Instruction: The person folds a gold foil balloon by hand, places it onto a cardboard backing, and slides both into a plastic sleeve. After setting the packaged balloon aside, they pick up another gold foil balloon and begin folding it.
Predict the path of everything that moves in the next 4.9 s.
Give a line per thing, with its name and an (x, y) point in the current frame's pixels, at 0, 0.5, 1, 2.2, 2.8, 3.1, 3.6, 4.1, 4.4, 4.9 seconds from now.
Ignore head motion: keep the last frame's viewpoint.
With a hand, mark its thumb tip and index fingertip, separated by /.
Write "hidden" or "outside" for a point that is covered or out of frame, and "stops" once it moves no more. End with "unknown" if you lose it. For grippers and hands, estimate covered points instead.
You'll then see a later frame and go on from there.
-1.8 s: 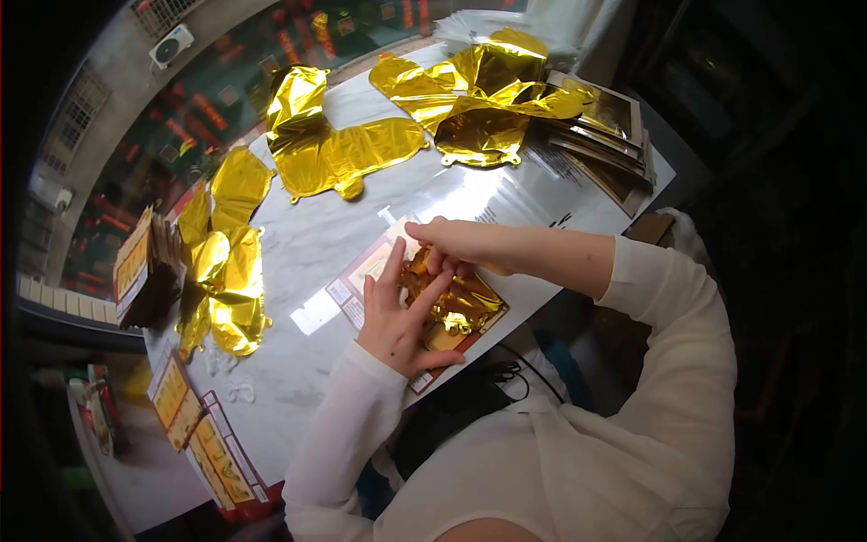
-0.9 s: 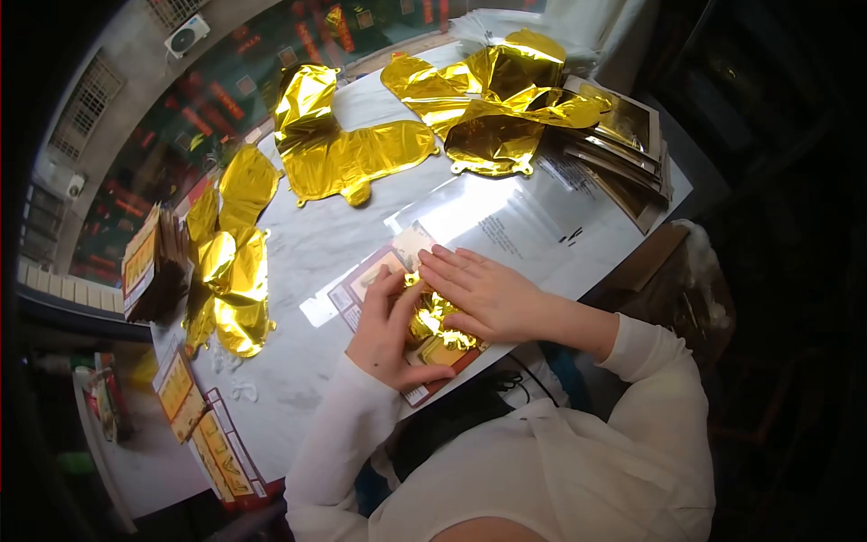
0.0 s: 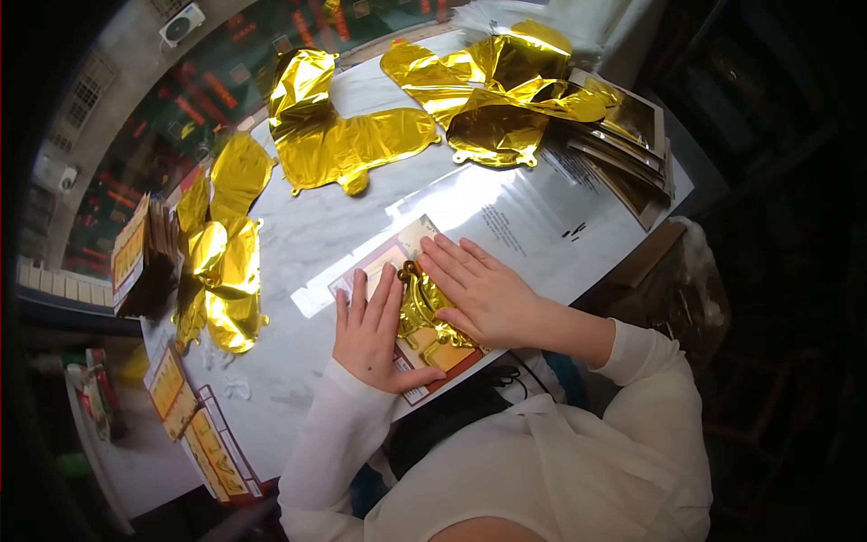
folded gold foil balloon: (435, 305) (431, 305) (422, 304) (430, 305) (447, 330) (489, 381) (430, 379) (435, 401) (482, 354) (563, 274)
cardboard backing printed FALL: (410, 309) (408, 306) (414, 376) (336, 370) stops

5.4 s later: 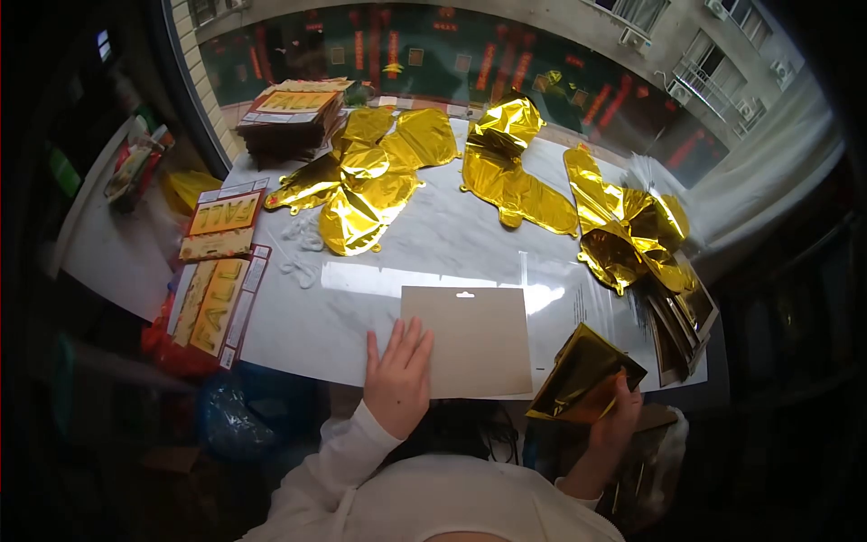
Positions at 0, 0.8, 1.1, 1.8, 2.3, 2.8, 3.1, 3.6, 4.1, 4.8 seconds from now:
folded gold foil balloon: (585, 375) (579, 374) (552, 367) (477, 345) (461, 340) (460, 339) (460, 340) (432, 367) (439, 401) (468, 417)
cardboard backing printed FALL: (465, 341) (465, 336) (465, 336) (465, 336) (465, 336) (462, 330) (462, 330) (440, 357) (450, 390) (475, 409)
clear plastic sleeve: (565, 305) (565, 305) (565, 305) (565, 305) (565, 305) (565, 305) (565, 305) (565, 305) (519, 317) (513, 312)
small white ribbon coil: (301, 276) (326, 287) (477, 353) hidden hidden hidden hidden hidden hidden hidden
left hand: (419, 367)/(428, 338) (330, 293)/(330, 286) (466, 363)/(471, 350) (467, 361)/(459, 307) (466, 357)/(456, 309) (463, 361)/(454, 309) (462, 366)/(452, 312) (423, 392)/(430, 357) (426, 399)/(432, 377) (444, 428)/(469, 404)
right hand: (620, 379)/(621, 363) (614, 378)/(614, 361) (586, 358)/(581, 342) (495, 330)/(511, 305) (482, 342)/(492, 304) (474, 344)/(483, 301) (471, 346)/(478, 304) (456, 370)/(468, 327) (520, 380)/(516, 357) (515, 370)/(522, 338)

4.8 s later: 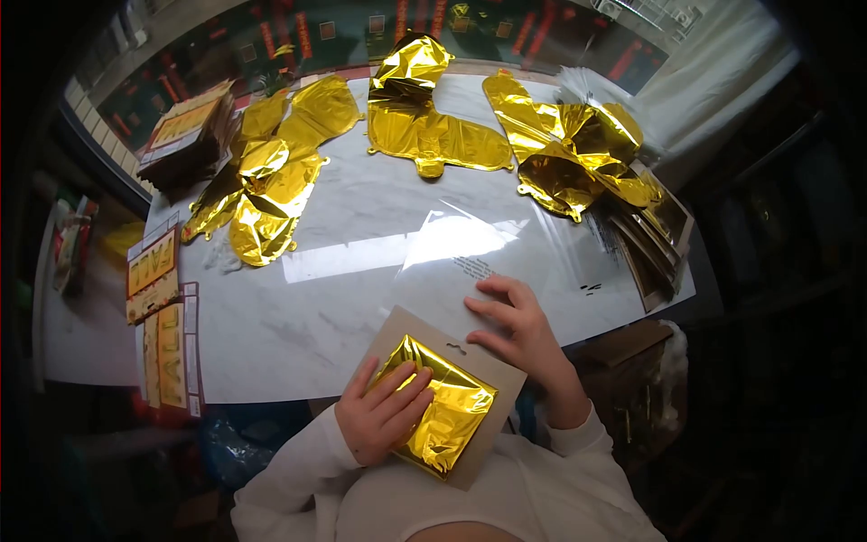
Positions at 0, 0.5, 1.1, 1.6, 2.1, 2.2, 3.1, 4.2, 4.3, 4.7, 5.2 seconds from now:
clear plastic sleeve: (458, 271) (460, 269) (467, 274) (468, 273) (470, 271) (470, 271) (476, 287) (482, 296) stops
right hand: (473, 337)/(470, 301) (478, 326)/(469, 303) (487, 335)/(467, 322) (495, 342)/(488, 334) (499, 333)/(493, 321) (501, 334)/(495, 324) (514, 373)/(507, 358) (490, 363)/(489, 356) (483, 363)/(481, 351) (439, 345)/(426, 295) (466, 348)/(465, 319)

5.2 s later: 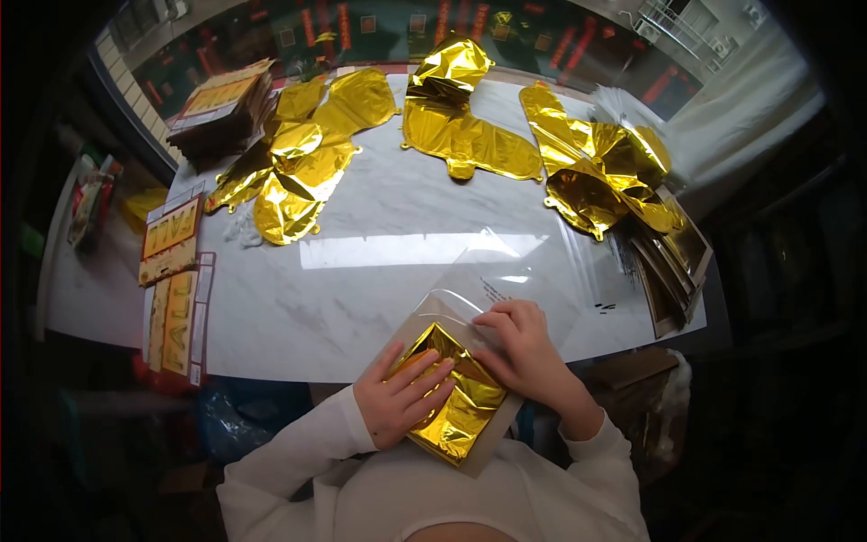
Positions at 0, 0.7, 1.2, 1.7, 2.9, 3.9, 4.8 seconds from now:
folded gold foil balloon: (444, 393) (443, 392) (443, 390) (443, 390) (463, 381) (462, 366) (466, 368)
cardboard backing printed FALL: (446, 383) (443, 384) (442, 383) (443, 383) (465, 374) (459, 360) (467, 358)
clear plastic sleeve: (497, 301) (498, 297) (497, 298) (494, 299) (487, 315) (468, 326) (475, 328)
left hand: (422, 408)/(447, 382) (424, 408)/(447, 380) (425, 408)/(446, 378) (428, 407)/(447, 378) (440, 397)/(469, 371) (423, 422)/(435, 405) (434, 414)/(442, 390)
right hand: (477, 351)/(480, 322) (493, 364)/(478, 342) (496, 370)/(479, 345) (499, 374)/(485, 353) (478, 351)/(460, 303) (480, 380)/(458, 341) (548, 394)/(546, 389)

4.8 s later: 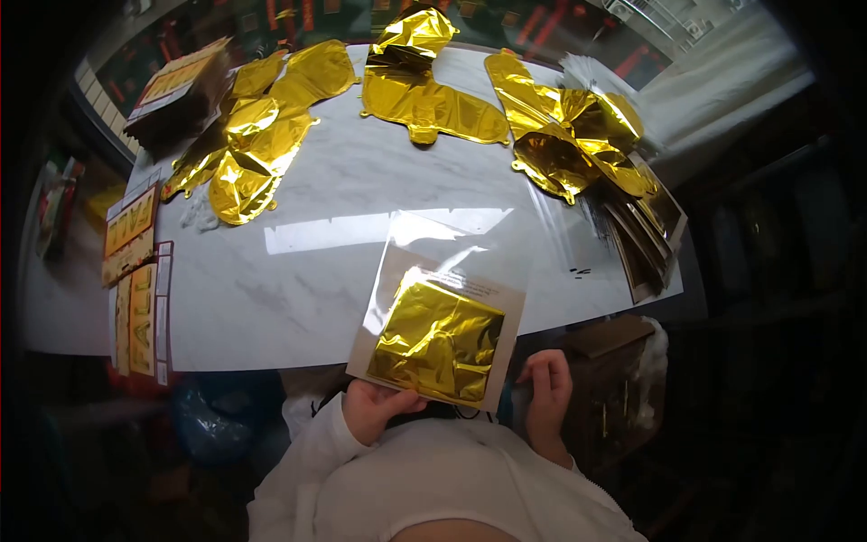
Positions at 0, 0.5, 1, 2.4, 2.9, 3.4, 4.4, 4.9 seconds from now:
folded gold foil balloon: (438, 341) (433, 345) (425, 339) (420, 338) (424, 325) (426, 329) (426, 328) (426, 335)
cardboard backing printed FALL: (438, 331) (434, 335) (428, 327) (420, 328) (421, 316) (425, 318) (422, 319) (422, 325)
clear plastic sleeve: (444, 298) (441, 308) (435, 306) (425, 309) (424, 303) (428, 300) (423, 302) (424, 308)
left hand: (408, 393)/(415, 367) (430, 412)/(434, 377) (415, 405)/(420, 377) (383, 387)/(408, 357) (396, 389)/(422, 372) (403, 385)/(420, 369) (400, 377)/(397, 349) (405, 380)/(401, 354)
right hand: (526, 365)/(523, 359) (486, 386)/(479, 357) (478, 383)/(478, 365) (429, 403)/(413, 391) (435, 391)/(420, 377) (437, 386)/(428, 374) (443, 392)/(430, 382) (431, 403)/(421, 390)

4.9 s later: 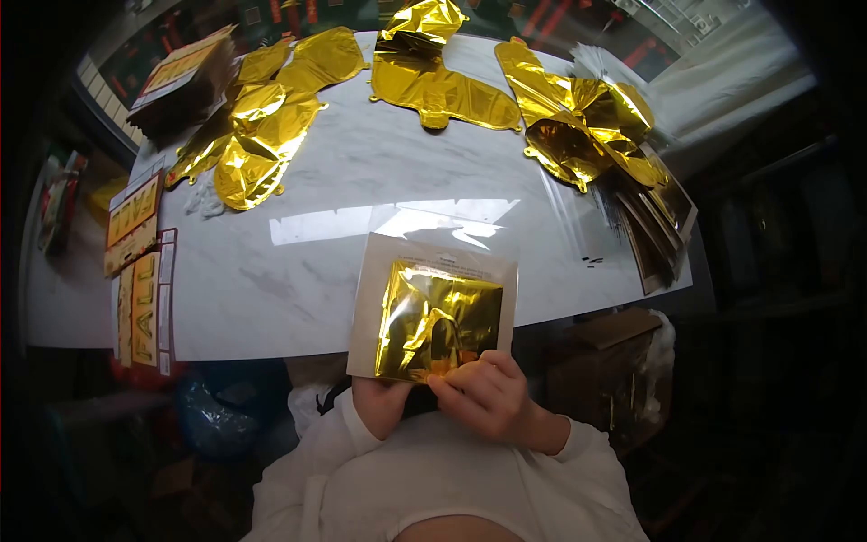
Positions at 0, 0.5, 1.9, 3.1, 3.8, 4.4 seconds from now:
folded gold foil balloon: (438, 322) (450, 302) (431, 274) (401, 266) (406, 256) (407, 255)
cardboard backing printed FALL: (433, 312) (443, 291) (422, 266) (400, 263) (399, 251) (396, 250)
clear plastic sleeve: (436, 294) (445, 287) (422, 265) (399, 261) (399, 249) (396, 248)
left hand: (415, 369)/(411, 341) (422, 372)/(436, 360) (408, 338)/(388, 253) (415, 347)/(408, 275) (224, 171)/(204, 146) (247, 176)/(230, 132)
right hand: (442, 392)/(433, 379) (454, 368)/(449, 354) (493, 324)/(496, 301) (414, 294)/(414, 229) (427, 274)/(427, 211) (450, 255)/(448, 221)

